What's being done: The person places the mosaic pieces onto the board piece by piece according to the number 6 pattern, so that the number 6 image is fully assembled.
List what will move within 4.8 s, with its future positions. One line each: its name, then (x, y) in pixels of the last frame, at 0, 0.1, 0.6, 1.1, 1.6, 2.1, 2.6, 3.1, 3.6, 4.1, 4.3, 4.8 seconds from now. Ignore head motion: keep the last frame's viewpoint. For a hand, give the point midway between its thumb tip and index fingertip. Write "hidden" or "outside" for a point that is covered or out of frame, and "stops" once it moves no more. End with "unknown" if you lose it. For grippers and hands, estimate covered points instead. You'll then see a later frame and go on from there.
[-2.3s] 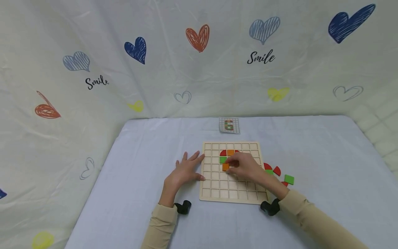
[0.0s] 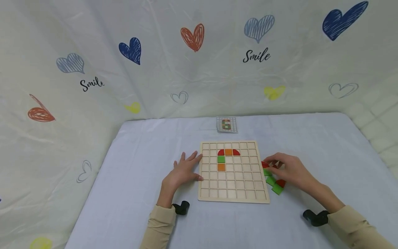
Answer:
green square tile: (267, 172) (267, 172) (267, 172) (267, 172) (267, 172) (268, 171) (268, 167) (262, 165) (253, 164) (244, 163) (240, 164) (233, 167)
right hand: (271, 167) (274, 167) (280, 168) (278, 171) (275, 174) (272, 173) (272, 169) (269, 166) (259, 165) (250, 165) (246, 166) (239, 169)

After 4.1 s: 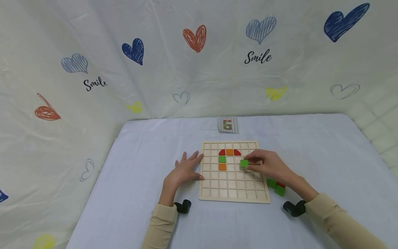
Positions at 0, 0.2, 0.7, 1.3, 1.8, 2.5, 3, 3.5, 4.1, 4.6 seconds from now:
green square tile: (244, 163) (241, 164) (234, 167) (231, 167) stops
right hand: (251, 165) (247, 166) (240, 168) (237, 168) (242, 168) (263, 163) (271, 165) (269, 165) (271, 162) (264, 161)

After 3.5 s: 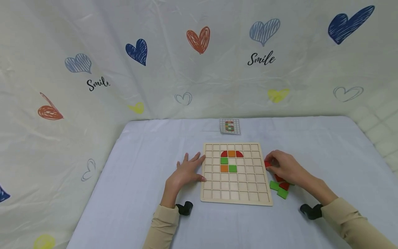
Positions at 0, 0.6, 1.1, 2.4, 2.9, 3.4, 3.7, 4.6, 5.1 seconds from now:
red quarter-circle tile: (268, 164) (269, 162) (262, 163) (241, 169) stops
right hand: (272, 166) (274, 164) (267, 163) (245, 167) (245, 167) (248, 169) (250, 170) (253, 171) (273, 178)

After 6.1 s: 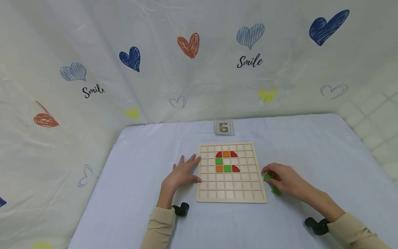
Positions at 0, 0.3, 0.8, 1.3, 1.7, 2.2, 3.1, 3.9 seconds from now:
green square tile: (268, 178) (266, 175) (263, 174) (253, 175) (246, 175) (238, 175) stops
right hand: (270, 180) (271, 177) (270, 176) (260, 177) (253, 177) (245, 177) (245, 177) (273, 177)

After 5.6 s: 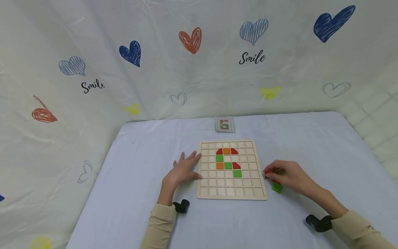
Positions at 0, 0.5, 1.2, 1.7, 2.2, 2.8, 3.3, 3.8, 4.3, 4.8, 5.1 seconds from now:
red quarter-circle tile: (267, 174) (258, 176) (242, 180) (238, 181) stops
green square tile: (282, 173) (282, 173) (282, 173) (282, 173) (282, 173) (282, 173) (282, 173) (281, 172) (278, 170) (271, 171) (261, 171)
right hand: (272, 176) (264, 175) (249, 178) (246, 180) (243, 182) (264, 178) (283, 175) (285, 175) (280, 173) (273, 172) (266, 171)

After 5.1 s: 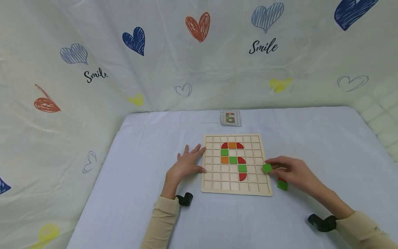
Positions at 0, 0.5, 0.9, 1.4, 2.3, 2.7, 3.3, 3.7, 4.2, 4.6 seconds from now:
green square tile: (267, 168) (256, 170) (248, 171) (238, 175) (234, 177) stops
right hand: (273, 168) (262, 171) (255, 174) (245, 177) (240, 179) (246, 178) (267, 178) (280, 180) (288, 180) (290, 181)

